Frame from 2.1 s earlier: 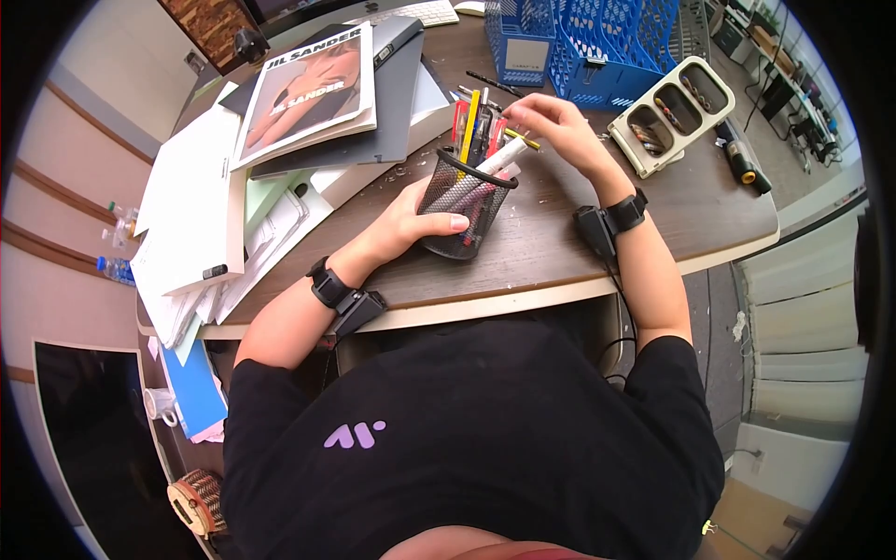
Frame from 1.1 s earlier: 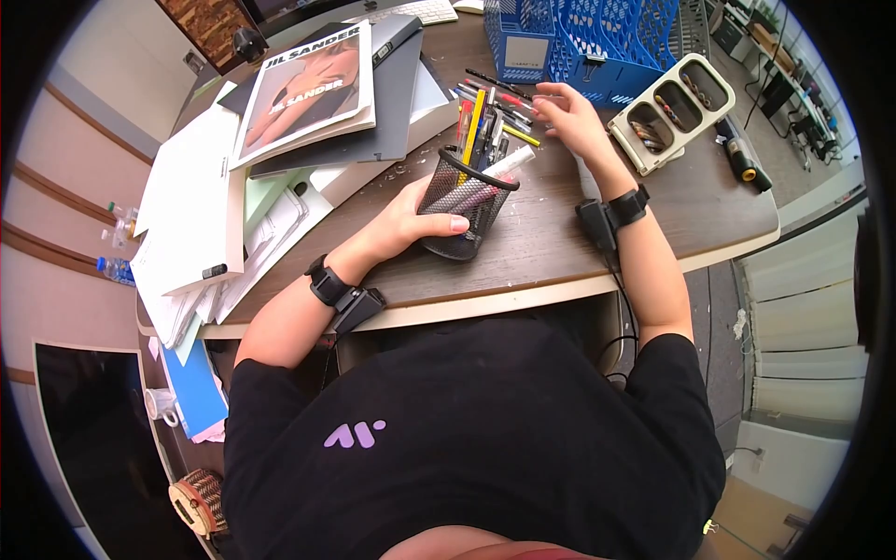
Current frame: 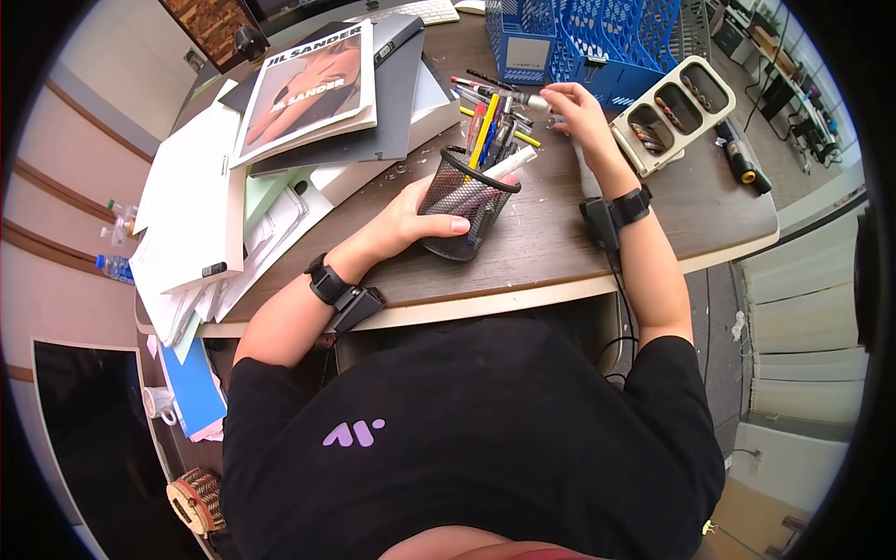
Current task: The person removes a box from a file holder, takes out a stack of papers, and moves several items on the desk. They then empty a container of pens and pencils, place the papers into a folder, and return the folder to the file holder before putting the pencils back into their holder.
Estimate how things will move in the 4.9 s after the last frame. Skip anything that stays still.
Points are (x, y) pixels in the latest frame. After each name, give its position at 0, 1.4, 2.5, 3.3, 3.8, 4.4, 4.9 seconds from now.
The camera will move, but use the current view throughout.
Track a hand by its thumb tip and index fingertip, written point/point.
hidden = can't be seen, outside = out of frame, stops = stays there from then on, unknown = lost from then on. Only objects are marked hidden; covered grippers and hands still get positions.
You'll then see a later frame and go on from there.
gray and black pen: hidden (511, 147) (530, 139) (543, 122) (515, 100) hidden hidden
yellow pencil: (484, 132) (490, 136) (502, 145) (501, 144) (502, 144) (548, 97) (490, 99)
clear pen with red grip: (473, 134) (479, 138) (494, 145) (491, 144) (493, 144) (494, 146) (499, 151)
blue gel pen: (489, 148) (493, 150) (507, 154) stops
right hand: (546, 90)/(546, 87) (523, 101)/(513, 101) (533, 94)/(518, 102) (572, 73)/(561, 87) (535, 95)/(528, 95) (591, 68)/(577, 68) (532, 100)/(525, 97)

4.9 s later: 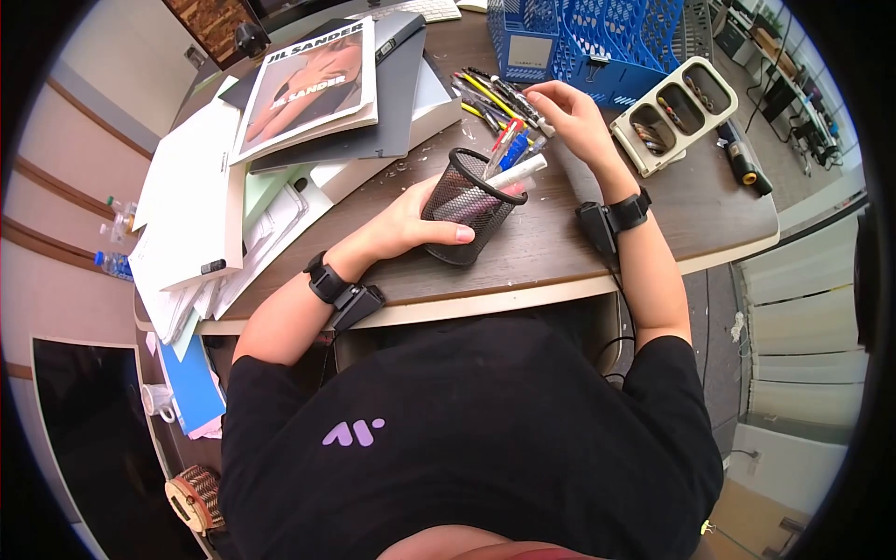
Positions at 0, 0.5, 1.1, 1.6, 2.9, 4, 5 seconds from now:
clear pen with red grip: (500, 150) (515, 126) (495, 101) (495, 101) hidden hidden hidden
blue gel pen: (511, 154) (510, 151) (511, 150) (514, 141) (516, 111) stops
clear pen with blue cap: hidden hidden (519, 153) (519, 154) (534, 89) hidden hidden
white marker: (514, 174) (514, 172) (513, 172) (514, 172) (512, 172) (494, 151) (512, 138)
pink pen: hidden hidden hidden (514, 187) (508, 190) (512, 166) (500, 181)
right hand: (533, 99)/(526, 96) (549, 87)/(536, 92) (528, 102)/(521, 100) (531, 110)/(523, 115) (572, 76)/(563, 85) (564, 90)/(556, 97) (550, 91)/(535, 99)

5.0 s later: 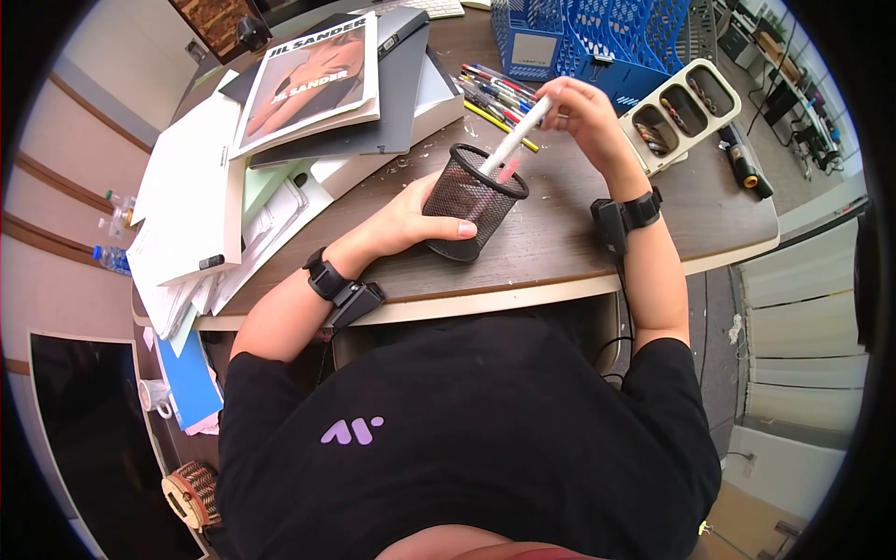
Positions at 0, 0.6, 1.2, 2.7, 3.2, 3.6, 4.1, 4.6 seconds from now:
black mesh pen cup: (472, 204) (472, 205) (471, 204) (465, 29) (477, 30) stops
white marker: (515, 136) (507, 84) (518, 80) (518, 80) (518, 80) (518, 80) (518, 80) hidden
pink pen: (503, 179) (504, 176) (509, 150) hidden (528, 120) stops
tan paper-barrel pen: hidden hidden hidden hidden hidden (698, 95) (603, 68) (534, 88)
left hand: (474, 232)/(485, 187) (474, 232)/(485, 188) (473, 232)/(487, 188) (465, 199)/(481, 194) stops
right hand: (553, 90)/(538, 98) (541, 94)/(536, 90) (534, 114)/(524, 120) (455, 35)/(468, 28) (651, 46)/(653, 39) (702, 99)/(713, 101) (588, 88)/(589, 72) (590, 87)/(600, 70)

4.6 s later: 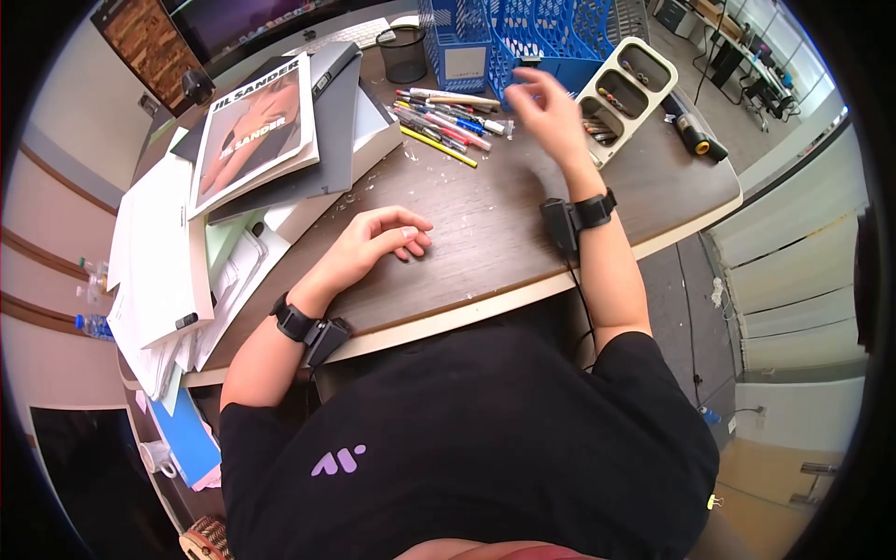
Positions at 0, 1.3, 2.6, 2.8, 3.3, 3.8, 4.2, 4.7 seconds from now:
tan paper-barrel pen: hidden (614, 67) (502, 113) stops
tan paper-barrel pen: hidden hidden (627, 71) (532, 82) (466, 109) (479, 115) stops
right hand: (516, 91)/(526, 71) (626, 70)/(621, 55) (622, 65)/(623, 58) (533, 79)/(528, 74) (491, 116)/(488, 107) (541, 85)/(540, 78) (633, 64)/(625, 59) (493, 101)/(491, 96)

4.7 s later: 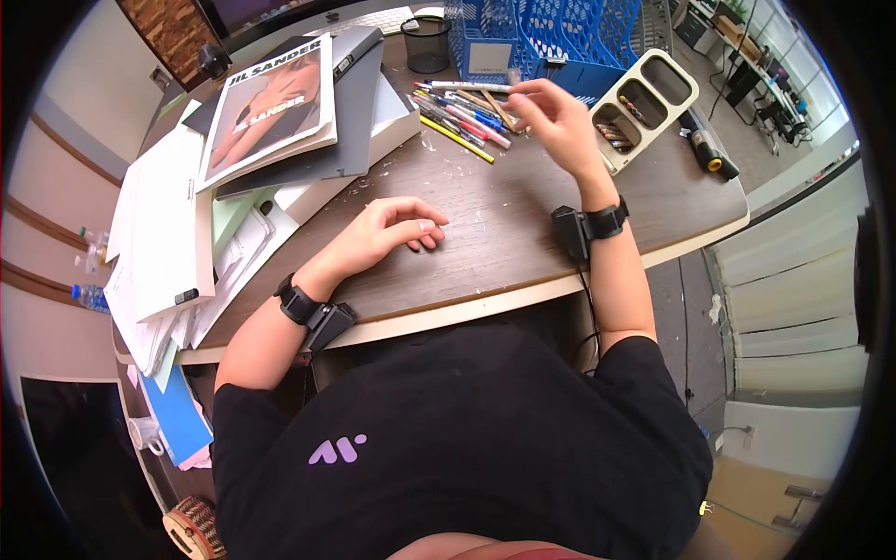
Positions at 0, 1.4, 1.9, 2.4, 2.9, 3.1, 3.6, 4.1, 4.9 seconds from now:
tan paper-barrel pen: hidden hidden hidden hidden (619, 91) (546, 80) (539, 117) stops
right hand: (518, 97)/(516, 93) (579, 76)/(583, 65) (515, 105)/(515, 97) (613, 84)/(633, 95) (580, 77)/(594, 65) (514, 99)/(517, 75) (551, 84)/(556, 73) (638, 94)/(641, 99) (494, 121)/(496, 112)

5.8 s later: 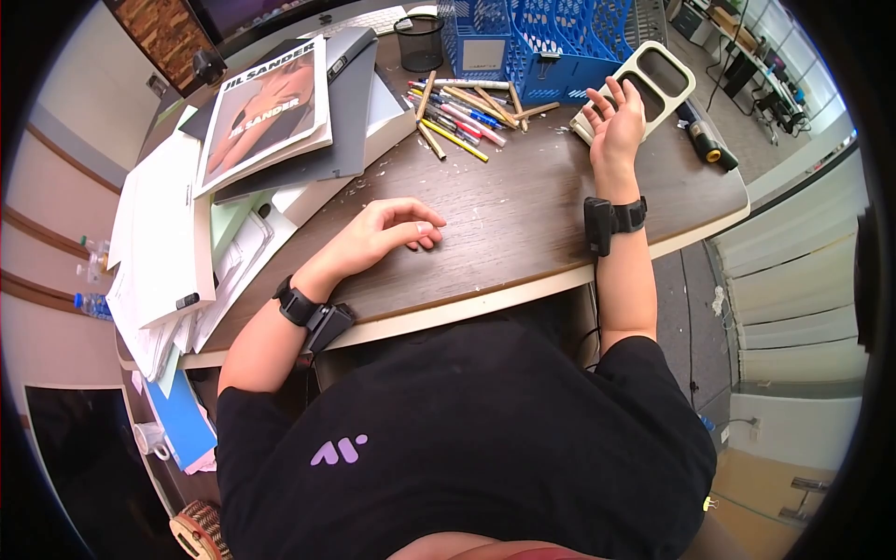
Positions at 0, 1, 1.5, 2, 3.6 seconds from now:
right hand: (627, 83)/(622, 81) (591, 101)/(599, 99) (587, 95)/(591, 89) (501, 130)/(494, 130) (572, 93)/(575, 83)

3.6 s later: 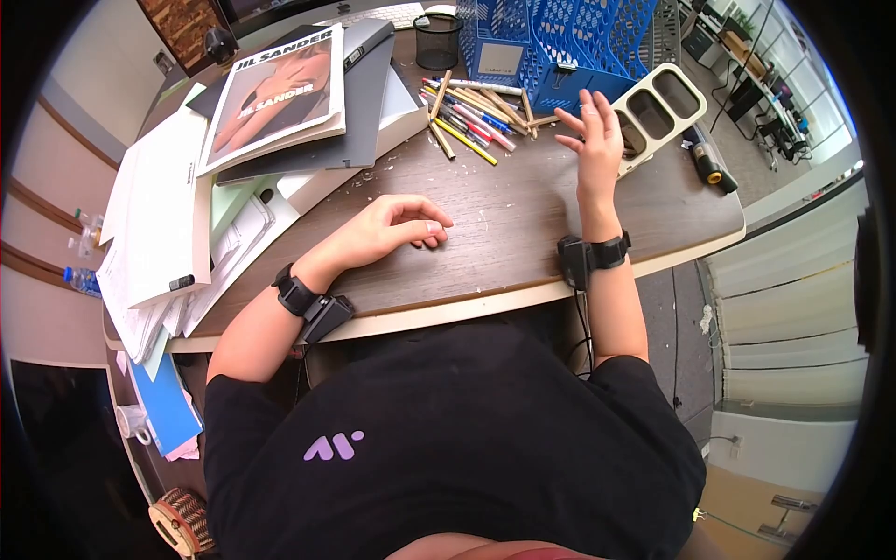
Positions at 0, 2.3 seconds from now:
right hand: (588, 106)/(590, 96) (617, 122)/(619, 128)

